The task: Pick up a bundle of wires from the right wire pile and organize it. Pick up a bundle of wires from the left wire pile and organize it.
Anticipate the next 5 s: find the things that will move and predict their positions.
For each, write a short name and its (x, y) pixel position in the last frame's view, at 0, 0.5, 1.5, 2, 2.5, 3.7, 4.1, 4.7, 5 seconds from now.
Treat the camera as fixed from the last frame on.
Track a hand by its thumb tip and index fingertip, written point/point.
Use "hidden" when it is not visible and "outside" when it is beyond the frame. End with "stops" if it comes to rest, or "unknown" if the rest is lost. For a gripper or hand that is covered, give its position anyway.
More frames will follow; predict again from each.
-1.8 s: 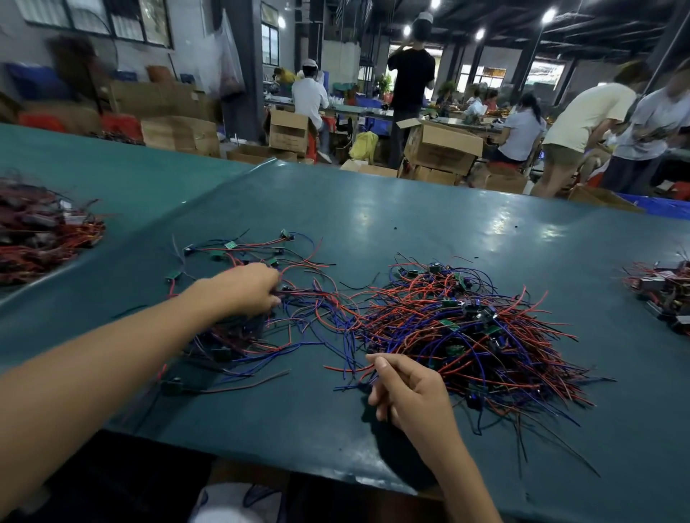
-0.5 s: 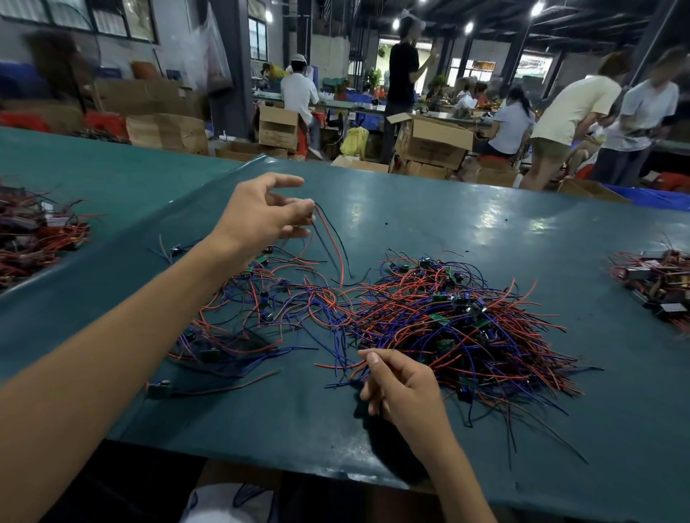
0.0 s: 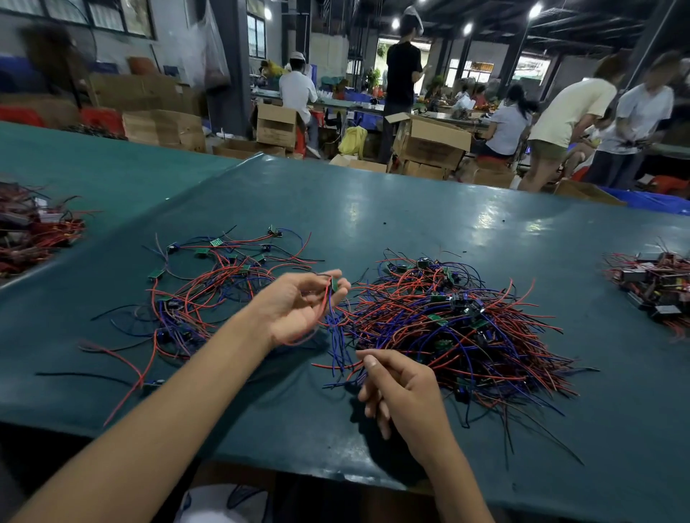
small circuit board with red, blue and black wires: (333, 287) (342, 299) (374, 333) (367, 339) (370, 338) (365, 333) (366, 339) (364, 330) (366, 329)
left hand: (331, 288)/(344, 279) (337, 296)/(346, 290) (373, 344)/(375, 331) (370, 335)/(369, 349) (374, 350)/(363, 354) (368, 333)/(372, 344) (367, 338)/(368, 350) (364, 325)/(374, 336) (361, 331)/(376, 318)
right hand: (367, 361)/(355, 358) (382, 357)/(368, 353) (388, 332)/(383, 325) (369, 331)/(361, 327) (367, 321)/(375, 330) (391, 259)/(387, 273) (398, 256)/(393, 271) (404, 255)/(397, 275) (414, 250)/(403, 257)

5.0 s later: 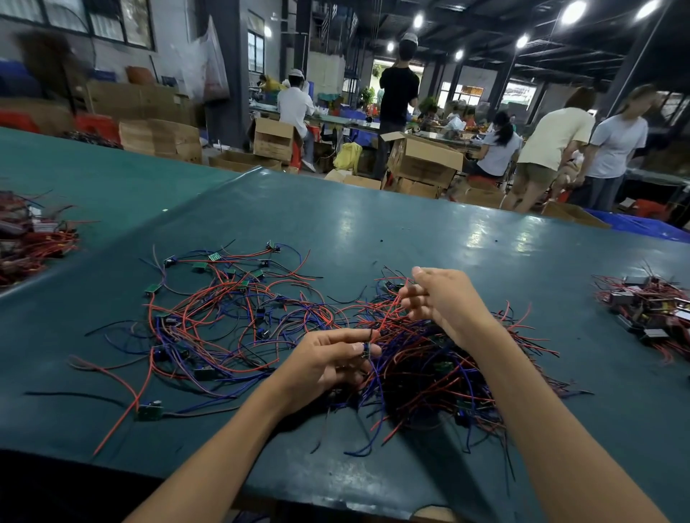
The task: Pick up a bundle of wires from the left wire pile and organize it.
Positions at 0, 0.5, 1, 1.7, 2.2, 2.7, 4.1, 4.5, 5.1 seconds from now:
small circuit board with red, blue and black wires: (368, 349) (352, 325) (331, 322) (315, 312) (311, 309) (311, 305) (341, 293) (450, 316) (463, 315)
left hand: (363, 351)/(378, 338) (357, 333)/(360, 309) (328, 314)/(334, 292) (313, 305)/(309, 289) (307, 302)/(304, 287) (306, 304)/(320, 287) (342, 285)/(319, 246) (414, 310)/(407, 293) (316, 285)/(320, 274)
right hand: (415, 271)/(404, 278) (354, 336)/(339, 366) (339, 356)/(326, 377) (355, 397)/(338, 402) (352, 391)/(339, 400) (399, 363)/(354, 385) (387, 352)/(376, 366) (515, 315)/(516, 319) (537, 301)/(524, 276)

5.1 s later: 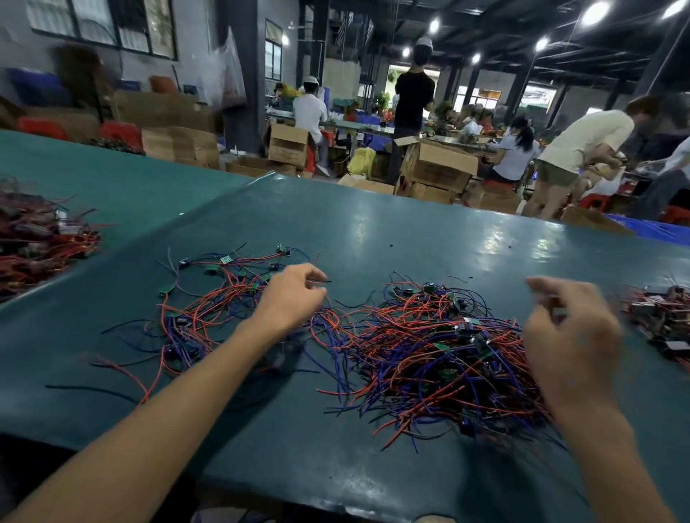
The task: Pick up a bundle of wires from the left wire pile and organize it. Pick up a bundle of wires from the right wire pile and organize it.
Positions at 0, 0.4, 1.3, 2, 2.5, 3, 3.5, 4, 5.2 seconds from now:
small circuit board with red, blue and black wires: hidden (272, 319) (331, 312) (335, 324) (341, 334) (344, 336) (343, 338) (342, 342) (344, 336)
left hand: (323, 290)/(327, 279) (276, 324)/(264, 320) (342, 317)/(335, 319) (336, 327)/(337, 339) (341, 337)/(347, 346) (343, 338)/(344, 353) (341, 339)/(347, 355) (342, 347)/(345, 362) (341, 336)/(348, 353)
right hand: (545, 310)/(532, 285) (334, 368)/(329, 365) (344, 324)/(339, 313) (339, 294)/(341, 310) (330, 320)/(338, 332) (344, 315)/(345, 326) (358, 289)/(354, 298) (380, 263)/(377, 280) (391, 257)/(389, 265)

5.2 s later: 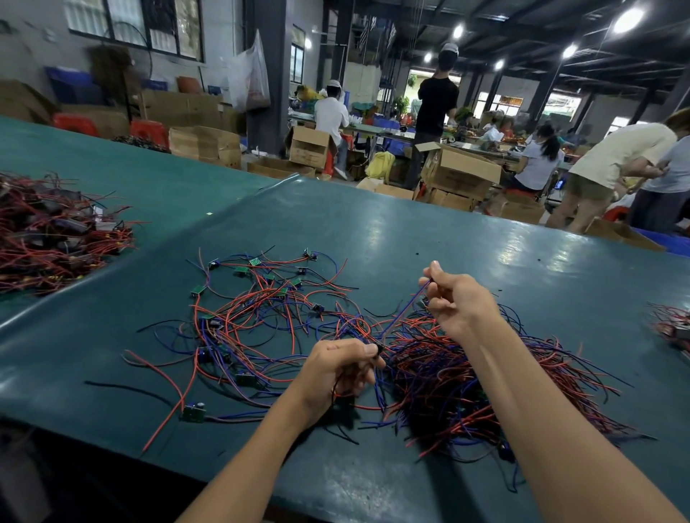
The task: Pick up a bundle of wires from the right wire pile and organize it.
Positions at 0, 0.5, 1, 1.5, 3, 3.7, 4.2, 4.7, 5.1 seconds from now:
small circuit board with red, blue and black wires: (378, 347) (336, 312) (355, 328) (349, 340) (472, 316) (447, 309) (448, 313) (518, 343) (496, 340)
left hand: (378, 347)/(383, 365) (336, 311)/(357, 313) (356, 323)/(370, 333) (349, 327)/(362, 338) (453, 316)/(455, 311) (425, 298)/(430, 286) (438, 307)/(433, 302) (514, 333)/(508, 329) (486, 332)/(476, 332)
right hand: (427, 267)/(425, 275) (402, 291)/(392, 303) (347, 345)/(349, 371) (375, 377)/(374, 418) (405, 393)/(403, 446) stops

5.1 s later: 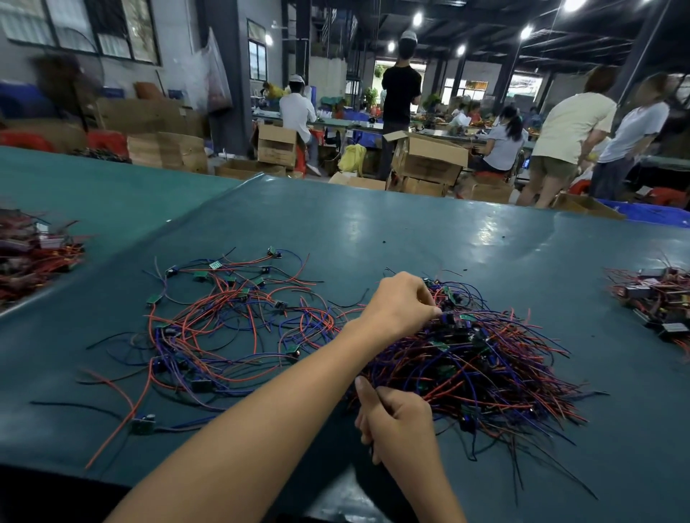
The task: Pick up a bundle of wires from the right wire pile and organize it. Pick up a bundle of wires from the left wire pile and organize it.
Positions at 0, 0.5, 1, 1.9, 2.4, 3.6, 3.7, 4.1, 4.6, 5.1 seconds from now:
small circuit board with red, blue and black wires: (447, 318) (463, 319) stops
small circuit board with red, blue and black wires: (280, 306) (280, 306) (281, 309) (304, 227) (338, 339) (338, 351) (339, 351) (336, 351) (340, 358) (339, 357)
left hand: (441, 311)/(432, 313) (451, 313)/(440, 313) (266, 307)/(271, 302) (302, 226)/(303, 233) (338, 338)/(354, 347) (339, 345)/(347, 356) (339, 345)/(346, 355) (337, 344)/(345, 352) (342, 350)/(345, 357) (344, 344)/(344, 357)
right hand: (360, 379)/(366, 430) (362, 388)/(364, 432) (359, 381)/(364, 431) (357, 384)/(369, 428) (342, 339)/(333, 363) (342, 330)/(348, 364) (340, 328)/(351, 363) (349, 323)/(358, 347) (375, 267)/(377, 289) (380, 252)/(378, 285)

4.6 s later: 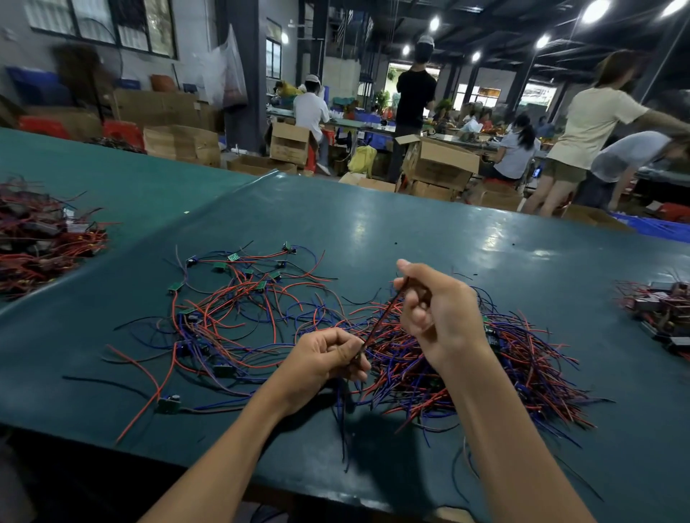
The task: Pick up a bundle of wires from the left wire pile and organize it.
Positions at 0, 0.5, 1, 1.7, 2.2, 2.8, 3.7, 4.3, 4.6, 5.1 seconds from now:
small circuit board with red, blue and black wires: (359, 349) (356, 350) (341, 327) (320, 316) (322, 323) (319, 321) (309, 306) (378, 293) (486, 305) (448, 290)
left hand: (358, 343)/(360, 350) (360, 337)/(360, 351) (335, 316)/(352, 323) (313, 307)/(323, 315) (316, 311)/(327, 318) (313, 309)/(323, 315) (306, 298)/(328, 300) (381, 286)/(385, 289) (492, 291)/(485, 300) (443, 276)/(435, 280)
right hand: (396, 264)/(397, 285) (398, 251)/(394, 283) (344, 337)/(355, 375) (332, 380)/(325, 404) (346, 398)/(333, 409) (344, 409)/(342, 424) (371, 386)/(351, 408) (367, 388)/(350, 411) stops

